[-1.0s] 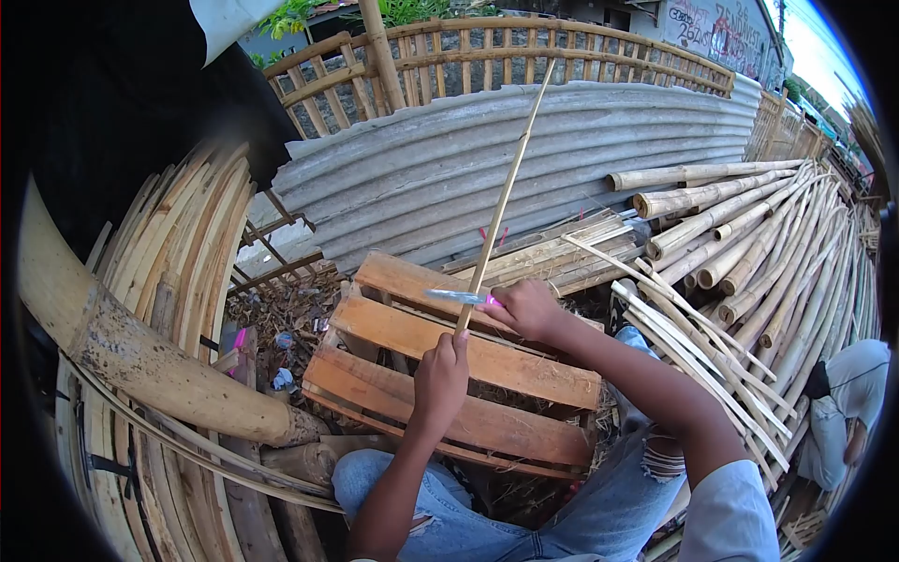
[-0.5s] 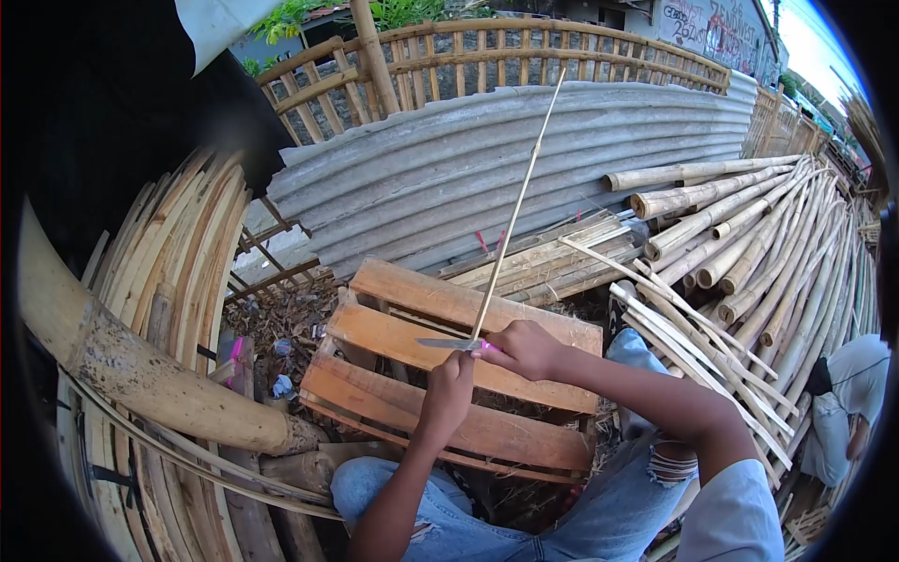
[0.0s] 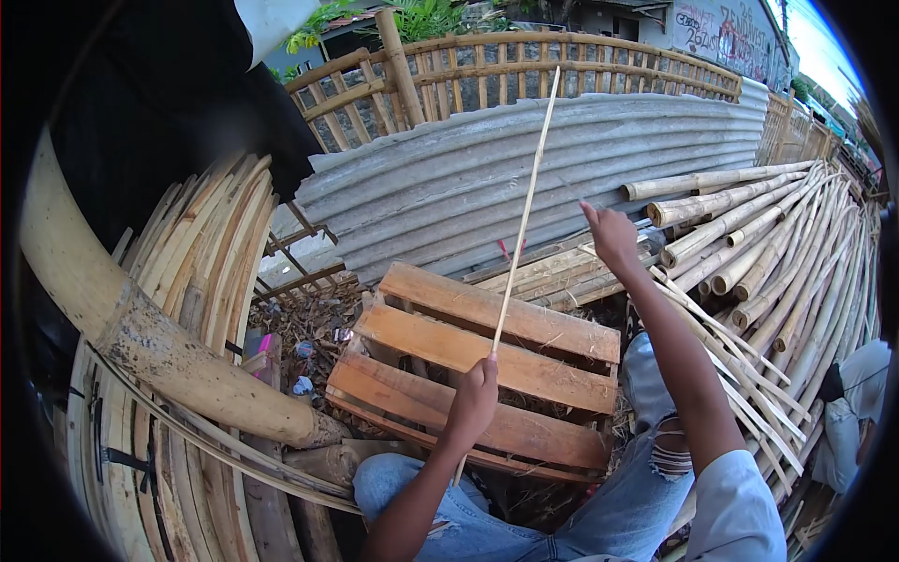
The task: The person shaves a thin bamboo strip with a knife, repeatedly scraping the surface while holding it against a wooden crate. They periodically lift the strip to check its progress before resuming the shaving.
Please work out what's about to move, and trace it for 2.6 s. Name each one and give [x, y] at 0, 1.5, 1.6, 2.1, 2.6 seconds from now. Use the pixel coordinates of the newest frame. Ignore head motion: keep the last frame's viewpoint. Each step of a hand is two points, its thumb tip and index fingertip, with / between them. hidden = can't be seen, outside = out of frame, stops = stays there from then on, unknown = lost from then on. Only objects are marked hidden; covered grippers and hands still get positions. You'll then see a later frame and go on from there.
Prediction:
thin bamboo strip: [523, 229] [551, 233] [542, 229] [561, 240] [577, 248]
pink-handled knife: [582, 202] [561, 277] [524, 324] [559, 266] [609, 233]
left hand: [491, 357]/[491, 375] [502, 357]/[500, 385] [496, 357]/[497, 384] [510, 364]/[508, 390] [514, 366]/[506, 386]
right hand: [583, 204]/[597, 231] [563, 280]/[588, 304] [533, 322]/[559, 330] [563, 272]/[583, 296] [608, 234]/[623, 262]

